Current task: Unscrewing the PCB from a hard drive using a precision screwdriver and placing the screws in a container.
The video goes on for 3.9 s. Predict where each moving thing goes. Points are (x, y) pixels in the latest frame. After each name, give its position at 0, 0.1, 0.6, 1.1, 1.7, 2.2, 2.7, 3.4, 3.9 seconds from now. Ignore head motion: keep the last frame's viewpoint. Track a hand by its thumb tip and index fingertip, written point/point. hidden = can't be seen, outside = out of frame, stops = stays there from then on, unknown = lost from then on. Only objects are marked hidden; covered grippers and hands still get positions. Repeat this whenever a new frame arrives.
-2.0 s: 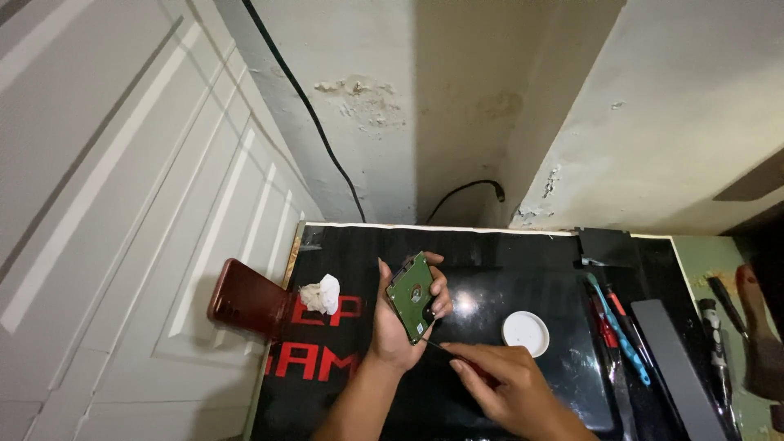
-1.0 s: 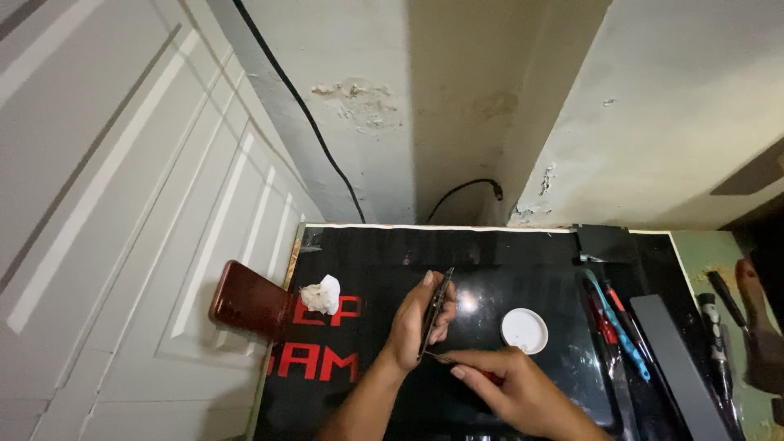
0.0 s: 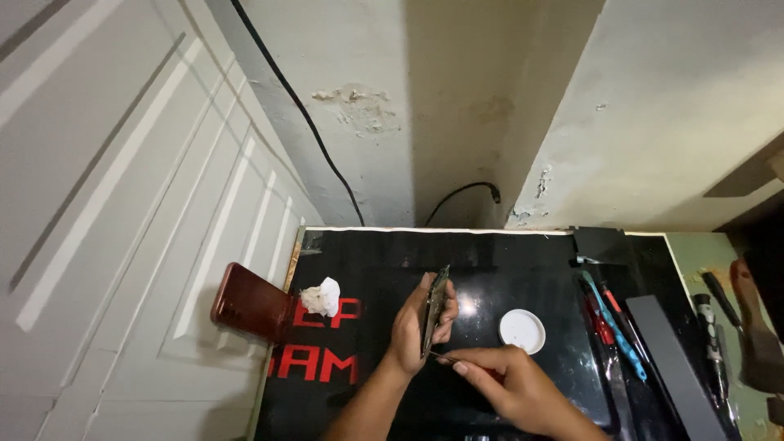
right hand: (456, 367)/(439, 360) (458, 370)/(437, 357) (457, 370)/(438, 357) (457, 370)/(439, 357) (470, 358)/(452, 368) (461, 366)/(440, 372) (465, 382)/(446, 358) (461, 361)/(447, 376) (463, 365)/(442, 376)

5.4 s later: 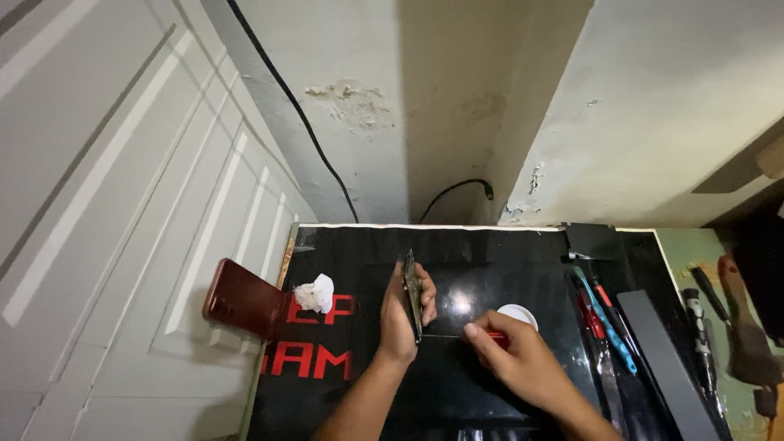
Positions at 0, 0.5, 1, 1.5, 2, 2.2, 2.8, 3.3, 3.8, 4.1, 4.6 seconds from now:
right hand: (468, 330)/(472, 350) (465, 338)/(466, 349) (472, 328)/(478, 340) (469, 341)/(469, 336) (473, 337)/(476, 337) (472, 341)/(474, 334) (475, 330)/(478, 340) (472, 338)/(468, 328) (471, 339)/(466, 332) (471, 335)/(469, 323) (470, 330)/(468, 334)

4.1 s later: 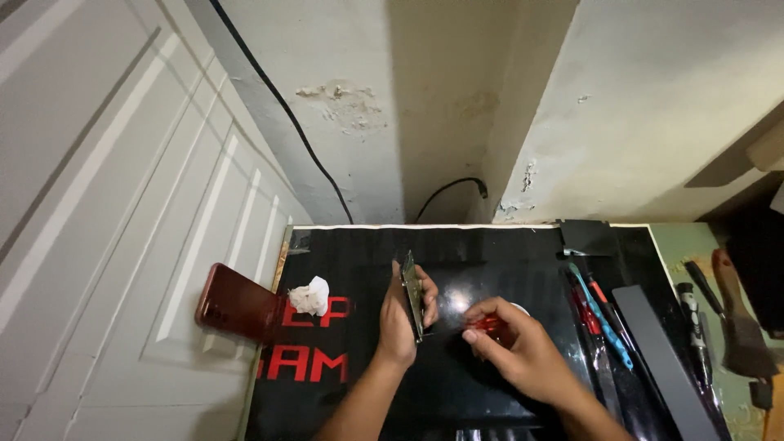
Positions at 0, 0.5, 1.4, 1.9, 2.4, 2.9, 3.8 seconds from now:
red-handled precision screwdriver: (478, 326) (477, 329) (476, 323) (476, 326) (479, 329) (501, 324) (554, 321)
right hand: (467, 335)/(465, 322) (466, 330)/(464, 334) (466, 333)/(462, 322) (466, 338)/(462, 329) (467, 338)/(464, 330) (485, 332)/(482, 326) (529, 321)/(519, 313)

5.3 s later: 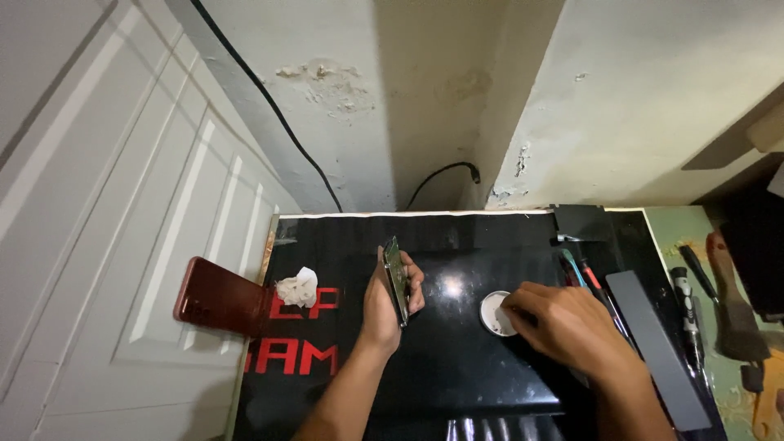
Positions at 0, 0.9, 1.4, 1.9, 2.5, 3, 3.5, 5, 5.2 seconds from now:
red-handled precision screwdriver: (537, 320) (501, 325) (454, 344) (459, 341) (459, 343) (459, 342) stops
left hand: (382, 251)/(411, 269) (391, 257)/(416, 274) (393, 267)/(416, 276) (393, 265)/(420, 278) (397, 265)/(424, 283) (397, 267)/(423, 282) (395, 264)/(424, 281) stops
right hand: (508, 312)/(515, 312) (474, 332)/(464, 307) (447, 363)/(434, 340) (448, 350)/(436, 333) (446, 350)/(435, 337) (448, 349)/(437, 337) (449, 350)/(435, 335) (447, 338)/(433, 335) (447, 338)/(432, 336)

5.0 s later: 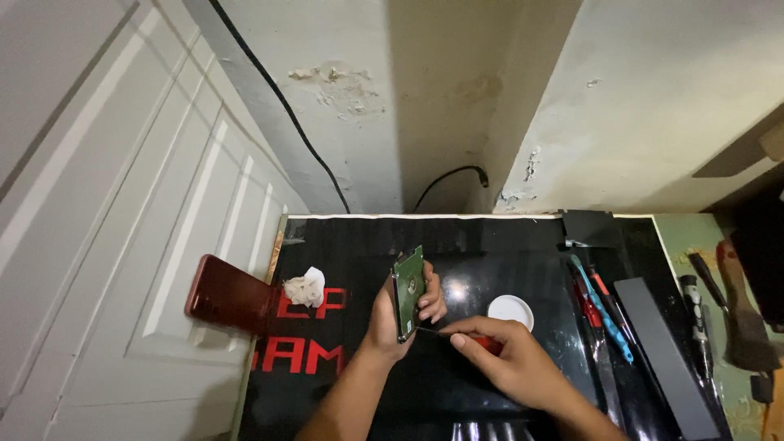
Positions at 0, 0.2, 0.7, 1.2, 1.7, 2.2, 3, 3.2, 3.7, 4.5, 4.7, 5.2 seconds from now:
left hand: (400, 265)/(430, 284) (399, 265)/(429, 283) (403, 266)/(430, 285) (405, 266)/(432, 283) (402, 266)/(432, 283) (405, 264)/(435, 283) (412, 264)/(434, 291) (411, 266)/(431, 292) (391, 301)/(435, 297) (395, 292)/(432, 299) (417, 269)/(429, 296) (418, 274)/(433, 295)
right hand: (454, 340)/(439, 337) (453, 341)/(439, 338) (455, 340)/(440, 337) (454, 339)/(439, 334) (455, 338)/(440, 335) (455, 342)/(440, 333) (453, 352)/(436, 342) (458, 340)/(436, 352) (450, 348)/(427, 352) (450, 351)/(431, 343) stops

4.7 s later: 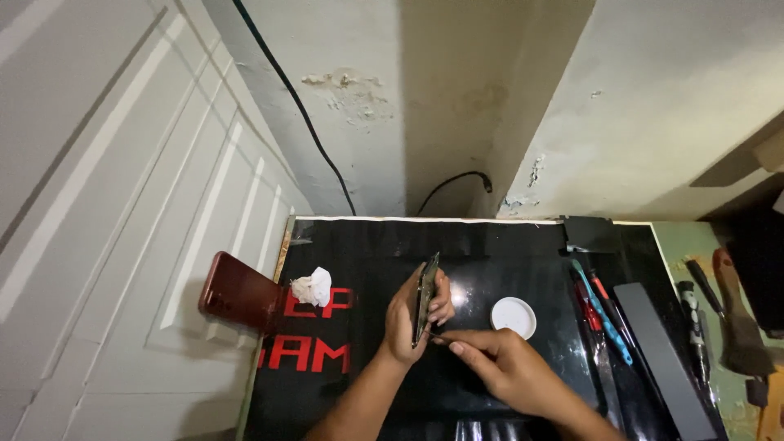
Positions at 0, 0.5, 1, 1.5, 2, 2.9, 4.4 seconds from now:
left hand: (424, 268)/(436, 295) (426, 273)/(439, 294) (424, 274)/(439, 295) (420, 267)/(438, 292) (414, 282)/(442, 297) (420, 267)/(434, 291) (412, 281)/(440, 292)
right hand: (454, 347)/(435, 340) (455, 347)/(436, 342) (454, 354)/(435, 340) (466, 338)/(442, 346) (459, 342)/(435, 347) (459, 340)/(443, 348) (468, 345)/(454, 339)

